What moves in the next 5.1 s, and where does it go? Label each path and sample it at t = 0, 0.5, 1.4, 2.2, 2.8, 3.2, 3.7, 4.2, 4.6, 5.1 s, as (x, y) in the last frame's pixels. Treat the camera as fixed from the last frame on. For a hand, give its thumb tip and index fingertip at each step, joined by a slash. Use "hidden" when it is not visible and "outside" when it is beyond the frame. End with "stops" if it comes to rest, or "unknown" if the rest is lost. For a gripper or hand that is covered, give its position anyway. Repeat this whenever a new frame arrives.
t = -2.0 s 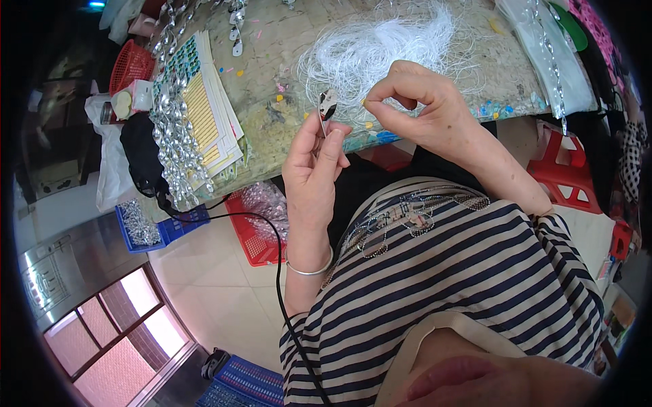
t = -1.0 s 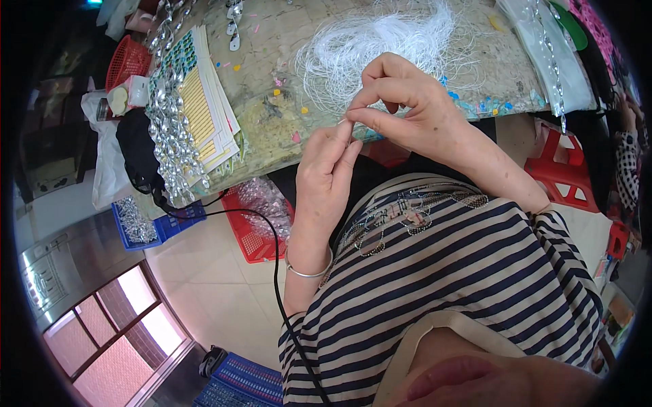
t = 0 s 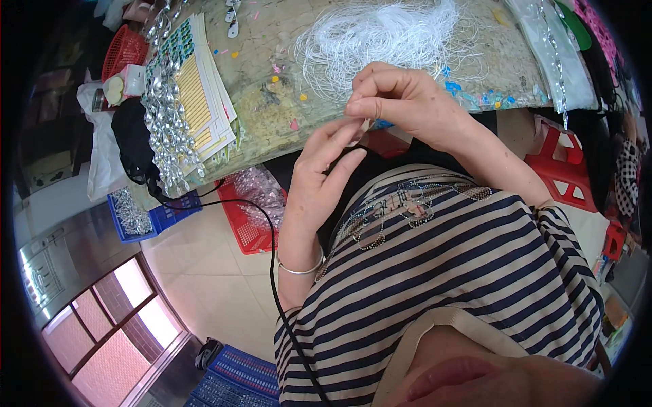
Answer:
silver twisted ornament: (364, 126) (334, 147) (284, 189) (288, 185) stops
thin white string: (351, 119) (354, 124) (355, 110) (364, 116) (363, 110) (366, 118) (366, 133) (361, 119) stops
left hand: (358, 152)/(358, 121) (327, 134)/(332, 125) (347, 127)/(354, 120) (357, 126)/(362, 117) (368, 130)/(375, 122) (366, 129)/(374, 123) (373, 140)/(383, 135) (360, 129)/(363, 119) (358, 131)/(362, 125) (358, 134)/(361, 126)
right hand: (355, 108)/(352, 112) (375, 117)/(370, 112) (375, 100)/(374, 97) (378, 116)/(371, 115) (379, 97)/(370, 102) (374, 107)/(366, 111) (373, 125)/(367, 125) (373, 117)/(368, 117) (375, 113)/(371, 116) (383, 105)/(368, 113)

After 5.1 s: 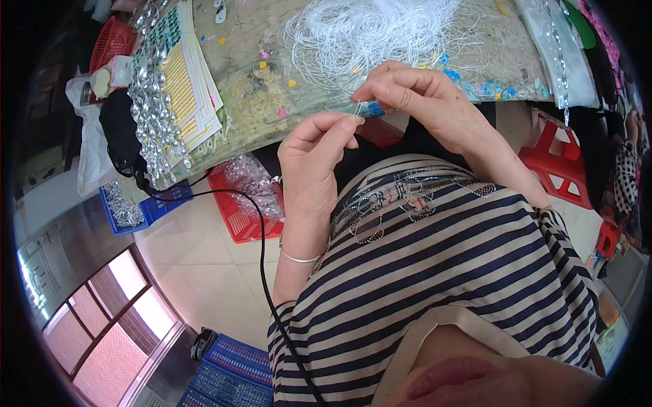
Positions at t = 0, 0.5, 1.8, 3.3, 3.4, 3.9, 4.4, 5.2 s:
right hand: (377, 91)/(360, 100) (370, 105)/(364, 112) (393, 85)/(391, 96) (368, 106)/(362, 102) (368, 114)/(361, 109) (368, 117)/(366, 107) (366, 115)/(369, 108) (366, 116)/(364, 112)

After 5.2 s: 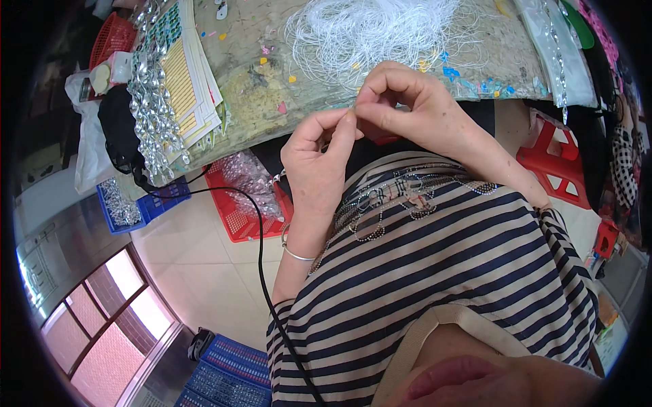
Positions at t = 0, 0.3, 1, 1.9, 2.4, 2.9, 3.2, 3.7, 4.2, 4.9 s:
silver twisted ornament: (278, 177) (277, 178) (270, 183) (288, 123) (140, 98) (143, 93) (143, 93) hidden hidden hidden
silver twisted ornament: hidden hidden hidden hidden hidden outside outside (280, 98) (317, 102) (321, 117)
thin white string: (352, 107) (359, 110) (373, 112) (393, 5) hidden hidden hidden hidden hidden hidden
left hand: (351, 119)/(352, 110) (355, 121)/(354, 109) (363, 129)/(369, 122) (289, 156)/(288, 141) (146, 127)/(138, 120) (159, 123)/(137, 119) (200, 99)/(178, 91) (229, 25)/(213, 8) (329, 108)/(324, 86) (340, 127)/(341, 113)
right hand: (366, 111)/(364, 107) (367, 104)/(363, 106) (382, 61)/(383, 75) outside (406, 14)/(390, 17) outside (386, 24)/(376, 36) (358, 144)/(355, 149) outside outside

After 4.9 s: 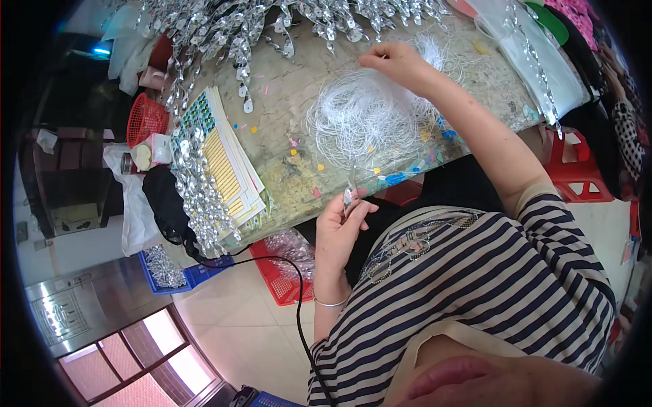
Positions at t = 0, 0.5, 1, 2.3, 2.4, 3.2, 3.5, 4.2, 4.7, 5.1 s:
silver twisted ornament: (348, 197) (341, 178) (324, 193) (347, 176) (349, 177) (363, 169) (360, 167) (363, 170) stops
thin white string: (358, 65) (342, 141) (323, 166) (373, 156) (375, 155) (359, 186) (356, 186) (359, 188) stops
left hand: (366, 204)/(364, 191) (362, 178)/(355, 158) (348, 192)/(349, 188) (344, 192)/(359, 180) (345, 192)/(358, 179) (377, 198)/(356, 165) (376, 200)/(357, 166) (375, 199)/(365, 173) (377, 201)/(366, 174) (379, 202)/(372, 177)
right hand: (364, 63)/(366, 63) (375, 123)/(377, 123) (403, 124)/(404, 128) (404, 141)/(401, 145) (404, 143)/(401, 147) (390, 167)/(388, 164) (391, 163)/(388, 159) (389, 163)/(384, 155) (389, 165)/(385, 159) (388, 168)/(384, 162)

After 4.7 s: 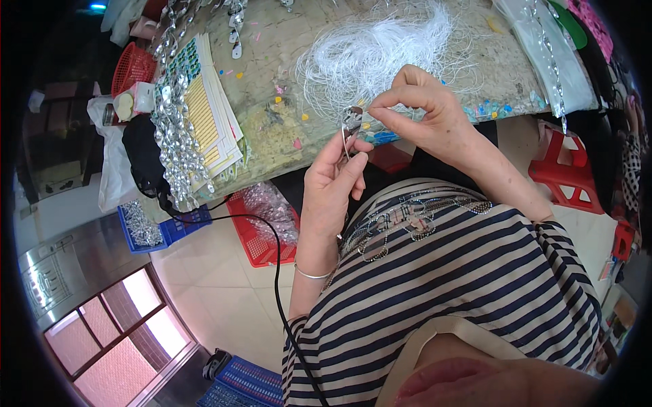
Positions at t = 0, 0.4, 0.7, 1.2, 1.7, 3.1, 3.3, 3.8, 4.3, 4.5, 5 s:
silver twisted ornament: (351, 122) (353, 124) (354, 124) (351, 124) (351, 124) (366, 154) (367, 161) (378, 173) (330, 192) (340, 181) (303, 222)
thin white string: (344, 140) (346, 142) (345, 139) (344, 137) (345, 137) (375, 131) (378, 139) (364, 148) (385, 153) (385, 141) (361, 135)
left hand: (363, 156)/(354, 127) (365, 157)/(360, 131) (361, 157)/(360, 133) (359, 155)/(359, 135) (360, 156)/(355, 133) (370, 175)/(369, 134) (374, 172)/(375, 137) (374, 164)/(378, 158) (324, 179)/(329, 178) (332, 169)/(337, 167) (365, 145)/(372, 143)
right hand: (381, 117)/(377, 110) (379, 119)/(376, 113) (382, 115)/(379, 108) (386, 112)/(386, 108) (384, 114)/(384, 110) (380, 111)/(378, 117) (381, 114)/(379, 121) (376, 147)/(375, 147) (444, 122)/(446, 123) (439, 110)/(440, 113) (381, 126)/(382, 125)

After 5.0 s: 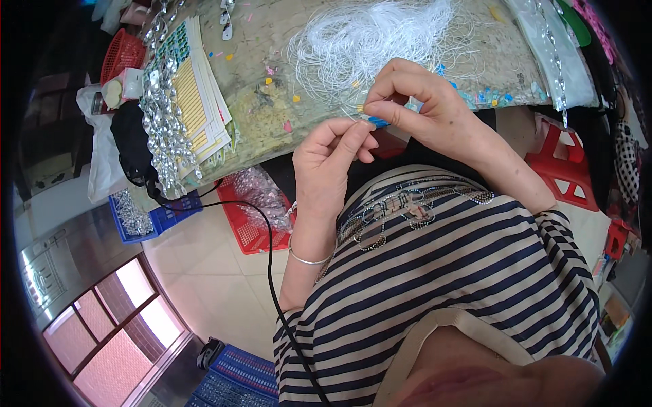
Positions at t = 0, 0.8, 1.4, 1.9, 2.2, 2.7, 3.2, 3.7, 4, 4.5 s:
thin white string: (356, 116) (355, 113) (361, 116) (362, 115) (362, 118) (366, 134) (364, 118) (365, 118) (370, 121) (375, 122)
left hand: (359, 127)/(367, 125) (356, 127)/(360, 121) (369, 132)/(373, 128) (367, 131)/(372, 127) (369, 134)/(374, 130) (378, 142)/(382, 138) (362, 130)/(364, 122) (360, 133)/(361, 124) (366, 135)/(367, 127) (359, 138)/(358, 128)
right hand: (377, 107)/(378, 106) (391, 100)/(377, 99) (376, 105)/(371, 113) (377, 104)/(365, 109) (373, 112)/(368, 113) (372, 124)/(373, 128) (373, 111)/(370, 113) (386, 100)/(369, 108) (385, 116)/(371, 117) (393, 110)/(400, 102)

